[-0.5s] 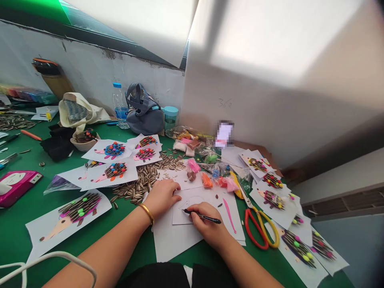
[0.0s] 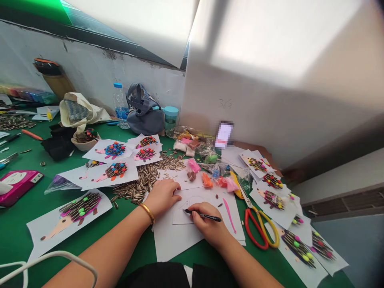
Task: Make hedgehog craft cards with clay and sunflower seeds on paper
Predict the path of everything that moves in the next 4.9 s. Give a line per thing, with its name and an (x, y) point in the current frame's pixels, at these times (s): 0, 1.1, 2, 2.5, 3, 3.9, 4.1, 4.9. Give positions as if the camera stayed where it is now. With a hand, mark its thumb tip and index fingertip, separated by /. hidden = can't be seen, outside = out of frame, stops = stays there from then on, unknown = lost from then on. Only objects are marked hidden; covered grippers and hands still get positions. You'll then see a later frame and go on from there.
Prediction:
black pen: (203, 215) (209, 210) stops
right hand: (194, 213)/(188, 211) (200, 207)/(194, 202) stops

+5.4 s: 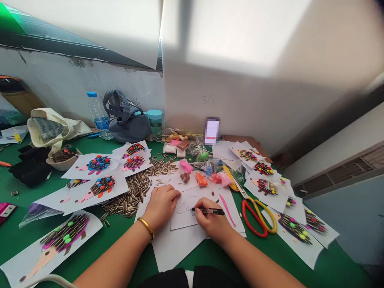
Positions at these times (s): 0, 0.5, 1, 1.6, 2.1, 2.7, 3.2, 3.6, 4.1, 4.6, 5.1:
black pen: (208, 210) (210, 210) (209, 209) (208, 206) (206, 206) (207, 204) (209, 204) stops
right hand: (199, 209)/(196, 211) (199, 209)/(196, 210) (198, 207)/(196, 208) (198, 204)/(195, 204) (197, 204)/(193, 201) (198, 201)/(195, 199) (200, 202)/(197, 203) stops

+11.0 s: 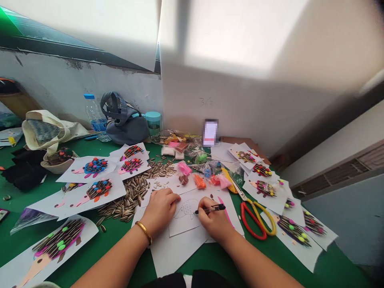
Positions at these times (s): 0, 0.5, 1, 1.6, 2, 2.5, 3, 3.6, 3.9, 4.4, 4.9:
right hand: (202, 209)/(200, 213) (201, 207)/(199, 210) (199, 205)/(198, 208) (199, 203)/(198, 207) (198, 203)/(196, 204) (200, 202)/(199, 204) (201, 202)/(200, 205) (201, 205)/(200, 209) stops

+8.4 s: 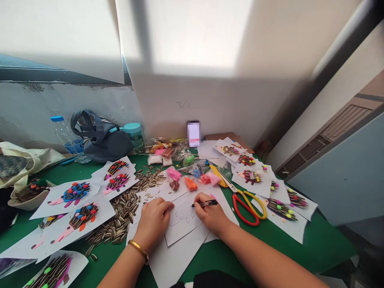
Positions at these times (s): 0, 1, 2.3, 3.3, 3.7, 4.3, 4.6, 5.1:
black pen: (205, 204) (205, 204) (206, 202) (211, 193) (205, 213) hidden hidden hidden
left hand: (166, 209)/(174, 208) (166, 210)/(174, 208) (166, 210)/(174, 208) (167, 207)/(173, 204) (167, 206)/(172, 204) (152, 195)/(155, 191) (153, 201)/(155, 201) (154, 201)/(155, 204)
right hand: (198, 204)/(196, 207) (198, 202)/(197, 207) (198, 201)/(197, 204) (202, 196)/(202, 199) (208, 204)/(195, 203) (206, 200)/(205, 203) (200, 206)/(199, 209) (199, 209)/(195, 206)

